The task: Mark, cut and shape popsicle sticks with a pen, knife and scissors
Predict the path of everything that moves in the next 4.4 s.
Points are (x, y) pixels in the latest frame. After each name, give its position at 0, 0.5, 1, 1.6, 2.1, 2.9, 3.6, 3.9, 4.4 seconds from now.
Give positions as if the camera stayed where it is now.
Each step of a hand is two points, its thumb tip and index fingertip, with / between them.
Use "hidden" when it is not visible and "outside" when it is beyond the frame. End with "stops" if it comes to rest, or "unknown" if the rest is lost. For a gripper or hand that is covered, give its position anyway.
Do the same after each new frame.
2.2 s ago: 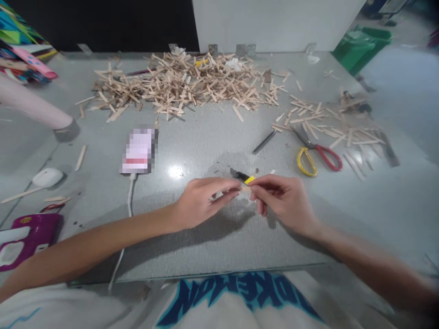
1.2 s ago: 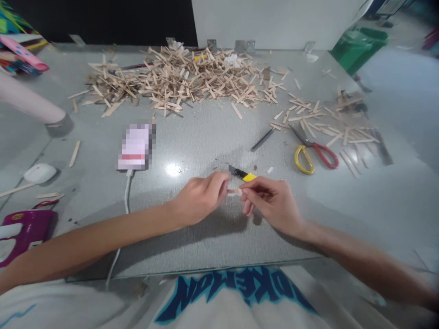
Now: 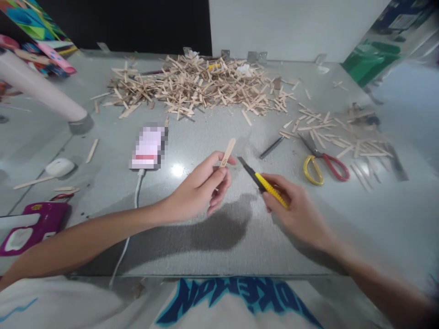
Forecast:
wooden popsicle stick: (227, 155) (225, 156) (226, 159) (224, 162) (225, 163) (228, 165) (225, 162) (226, 163) (228, 164)
yellow utility knife: (265, 185) (265, 192) (260, 194) stops
left hand: (229, 168)/(235, 168) (230, 172)/(233, 163) (227, 181)/(232, 163) stops
right hand: (262, 191)/(256, 182) (271, 203)/(259, 182) (267, 204)/(253, 183) (258, 196)/(249, 184) (260, 197)/(251, 184) (260, 200)/(249, 185) (263, 201)/(252, 186) (261, 201)/(249, 187) (260, 199)/(249, 186)

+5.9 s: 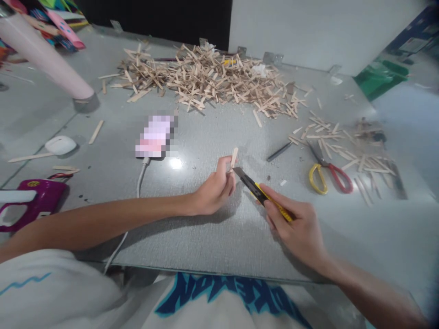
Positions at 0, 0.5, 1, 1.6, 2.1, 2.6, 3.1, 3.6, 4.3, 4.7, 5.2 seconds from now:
wooden popsicle stick: (233, 160) (234, 161) (234, 160) (234, 161) (239, 164) (227, 157) (232, 156) (238, 160) (261, 114) (260, 142) (264, 148)
yellow utility knife: (264, 195) (264, 195) (264, 196) (263, 196) (263, 195) (273, 191) (268, 183) (264, 194) stops
scissors with red and yellow handles: (323, 165) (323, 165) (323, 165) (323, 165) (323, 165) (323, 165) (323, 165) (323, 165) (309, 183) (296, 200) (292, 204)
left hand: (237, 175)/(239, 166) (236, 176)/(239, 166) (236, 176)/(238, 166) (236, 179)/(239, 168) (235, 181)/(240, 169) (233, 165)/(233, 162) (236, 168)/(234, 173) (235, 167)/(240, 171) (248, 121)/(236, 130) (250, 144)/(247, 149) (253, 152)/(250, 155)
right hand: (267, 203)/(257, 187) (268, 202)/(258, 188) (267, 203)/(257, 188) (266, 202)/(256, 187) (264, 199)/(254, 186) (274, 197)/(265, 181) (269, 192)/(261, 175) (295, 178)/(290, 177) unknown

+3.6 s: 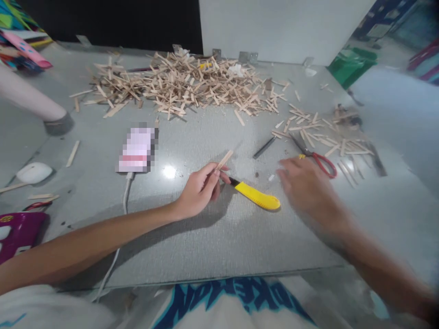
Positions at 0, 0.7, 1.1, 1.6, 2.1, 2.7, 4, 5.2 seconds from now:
wooden popsicle stick: (223, 162) (231, 116) (238, 143) (243, 148) (246, 151) (242, 157) (232, 165) (252, 155)
scissors with red and yellow handles: (307, 154) (293, 175) (279, 194) (277, 199) (278, 200) (278, 202) (271, 201) (266, 204)
left hand: (221, 169)/(228, 172) (218, 124)/(210, 134) (228, 146)/(227, 150) (231, 153)/(230, 156) (226, 153)/(233, 157) (228, 159)/(227, 163) (218, 165)/(219, 176) (232, 169)/(235, 164)

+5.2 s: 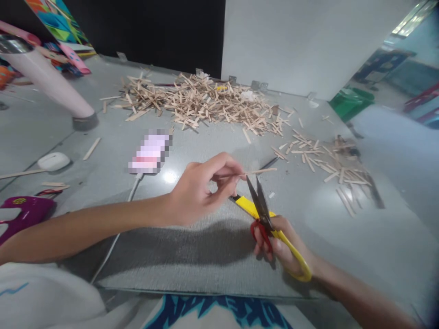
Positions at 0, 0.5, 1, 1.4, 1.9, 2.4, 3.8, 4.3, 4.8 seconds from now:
wooden popsicle stick: (257, 172) (246, 169) (240, 172) (242, 173) (243, 173) (246, 175) (243, 175) (238, 169) (238, 172)
left hand: (238, 182)/(242, 177) (235, 171)/(238, 172) (236, 176)/(239, 173) (234, 175)/(238, 175) (234, 174)/(238, 178) (232, 177)/(239, 179) (246, 181)/(257, 175) (241, 174)/(248, 181) (238, 177)/(236, 192)
right hand: (271, 246)/(263, 250) (280, 241)/(266, 253) (277, 238)/(266, 253) (277, 234)/(270, 255) (278, 220)/(273, 260) (269, 223)/(271, 251) (279, 228)/(279, 269) (275, 228)/(275, 267) (268, 223)/(268, 260)

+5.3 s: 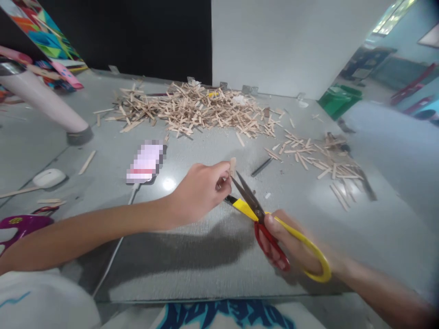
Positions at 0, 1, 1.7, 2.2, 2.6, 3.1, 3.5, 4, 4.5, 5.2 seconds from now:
wooden popsicle stick: (233, 168) (236, 166) (240, 167) (238, 168) (226, 168) (246, 171) stops
scissors with red and yellow handles: (260, 215) (269, 212) (266, 223) (271, 219) (268, 224) (269, 213) (268, 219) stops
left hand: (229, 181)/(232, 182) (237, 177)/(234, 176) (233, 185)/(237, 175) (234, 184)/(235, 175) (240, 169)/(236, 178) (244, 176)/(242, 176) (240, 175)/(243, 178) (238, 176)/(235, 178) (236, 179)/(236, 180) (237, 182)/(237, 183)
right hand: (263, 215)/(269, 257) (278, 205)/(269, 247) (280, 214)/(268, 266) (281, 205)/(287, 266) (282, 212)/(278, 267) (281, 207)/(272, 249) (279, 215)/(270, 254) (285, 209)/(271, 261) (278, 207)/(270, 258) unknown

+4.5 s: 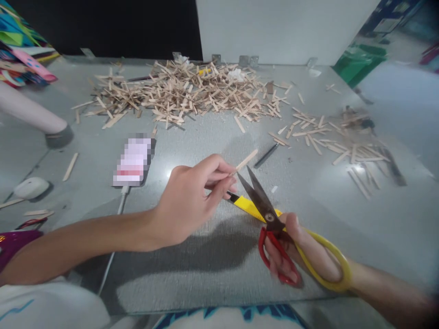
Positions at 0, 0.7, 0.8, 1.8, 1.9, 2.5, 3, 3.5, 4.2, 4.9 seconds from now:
wooden popsicle stick: (243, 164) (246, 163) (245, 163) (234, 178) (231, 183) (241, 170) (240, 169) (242, 164) (242, 164) (239, 172)
scissors with red and yellow handles: (273, 222) (275, 222) (275, 222) (262, 219) (262, 221) (271, 225) (271, 219) (268, 221) stops
left hand: (234, 178)/(234, 179) (235, 182)/(234, 184) (235, 181)/(235, 183) (209, 182)/(213, 190) (202, 185)/(208, 193) (230, 182)/(232, 182) (228, 181)/(230, 185) (242, 181)/(235, 181) (239, 181)/(235, 184) (218, 169)/(224, 178)

